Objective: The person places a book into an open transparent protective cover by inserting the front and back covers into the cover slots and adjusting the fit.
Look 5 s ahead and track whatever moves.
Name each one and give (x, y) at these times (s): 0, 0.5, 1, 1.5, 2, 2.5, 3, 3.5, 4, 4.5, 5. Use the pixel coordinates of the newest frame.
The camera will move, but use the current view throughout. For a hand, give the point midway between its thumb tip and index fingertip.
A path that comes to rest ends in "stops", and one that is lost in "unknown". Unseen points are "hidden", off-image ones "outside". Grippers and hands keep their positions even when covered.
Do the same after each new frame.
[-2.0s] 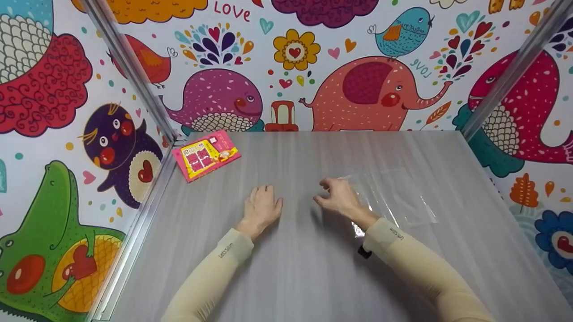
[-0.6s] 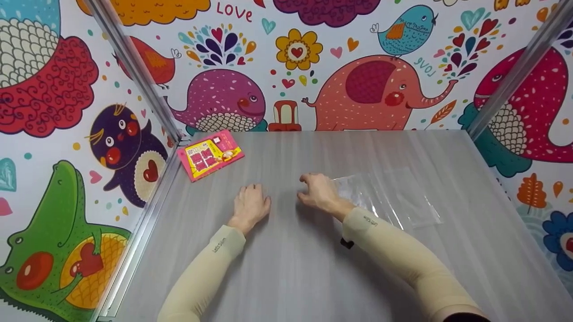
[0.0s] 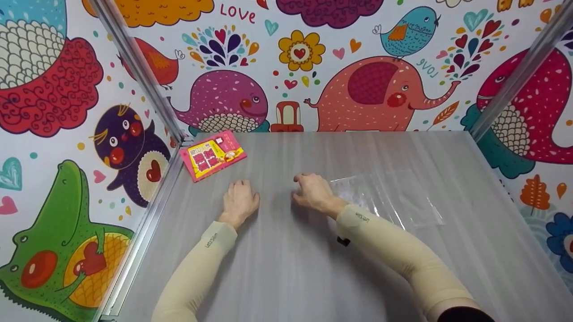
left hand: (252, 195) (238, 191) (230, 186) (220, 184) (216, 177) (209, 175) stops
right hand: (294, 191) (289, 192) (284, 193) (282, 192) (281, 192) (279, 190) (276, 191) (275, 193) stops

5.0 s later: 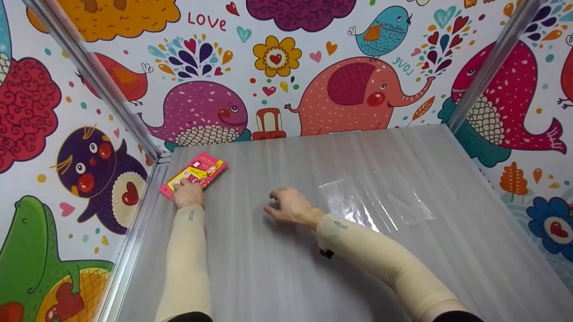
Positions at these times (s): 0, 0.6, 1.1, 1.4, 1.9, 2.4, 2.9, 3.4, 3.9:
pink and yellow book: (194, 176) (195, 175) (199, 173) (206, 170) (218, 170) (229, 171) (242, 174) (247, 177) (253, 180)
left hand: (193, 195) (187, 189) (189, 186) (195, 184) (206, 186) (217, 188) (228, 188) (234, 190) (234, 193)
right hand: (267, 207) (265, 207) (260, 206) (256, 203) (255, 193) (261, 184) (267, 181) (271, 178) (274, 177)

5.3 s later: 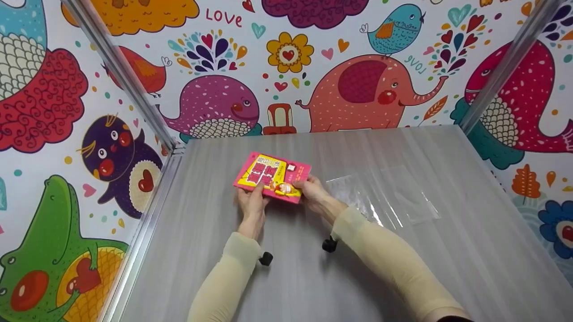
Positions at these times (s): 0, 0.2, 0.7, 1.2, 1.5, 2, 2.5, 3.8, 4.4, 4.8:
pink and yellow book: (272, 177) (275, 178) (283, 175) (295, 179) (308, 183) (320, 186) (337, 178) (372, 174) (389, 179) (393, 184)
left hand: (255, 182) (260, 184) (267, 183) (280, 182) (291, 185) (303, 187) (321, 184) (353, 188) (376, 197) (385, 205)
right hand: (293, 182) (295, 183) (304, 181) (318, 178) (328, 179) (335, 181) (349, 173) (388, 169) (405, 174) (412, 179)

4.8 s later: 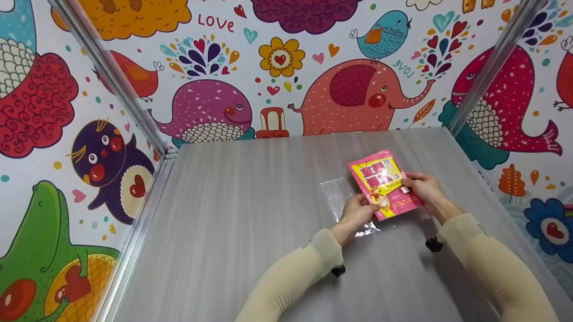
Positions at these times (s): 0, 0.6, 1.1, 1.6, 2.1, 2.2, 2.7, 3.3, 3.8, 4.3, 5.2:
left hand: (377, 206) (385, 211) (386, 216) (390, 221) (389, 219) (388, 219) (388, 210) (393, 201) (391, 196) (390, 200) (374, 205)
right hand: (403, 180) (408, 184) (407, 190) (405, 193) (404, 191) (404, 190) (401, 182) (392, 177) (384, 179) (379, 184) (369, 184)

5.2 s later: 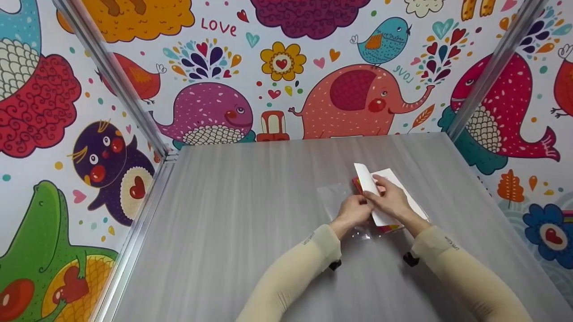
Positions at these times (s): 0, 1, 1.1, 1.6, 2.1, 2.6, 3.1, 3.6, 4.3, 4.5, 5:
left hand: (373, 209) (350, 217) (349, 217) (347, 218) (351, 226) (352, 226) (353, 224) (353, 223) (347, 219) (346, 219) (349, 223)
right hand: (368, 188) (363, 198) (362, 199) (357, 201) (355, 199) (354, 197) (353, 195) (366, 200) (356, 204) (353, 208) (350, 207)

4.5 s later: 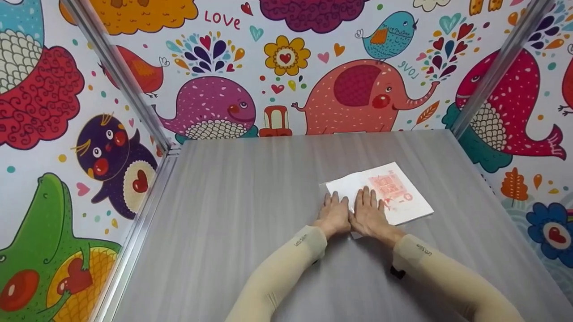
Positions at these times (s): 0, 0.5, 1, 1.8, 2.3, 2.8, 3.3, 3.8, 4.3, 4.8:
pink and yellow book: (379, 198) (378, 197) (374, 198) (375, 196) (374, 197) (372, 197) (370, 196) (370, 195) (367, 193) (362, 192)
left hand: (348, 215) (351, 219) (354, 221) (371, 223) (370, 222) (371, 218) (366, 213) (366, 213) (367, 209) (374, 190)
right hand: (355, 204) (353, 203) (389, 201) (402, 200) (400, 199) (403, 201) (403, 203) (401, 201) (398, 191) (384, 183)

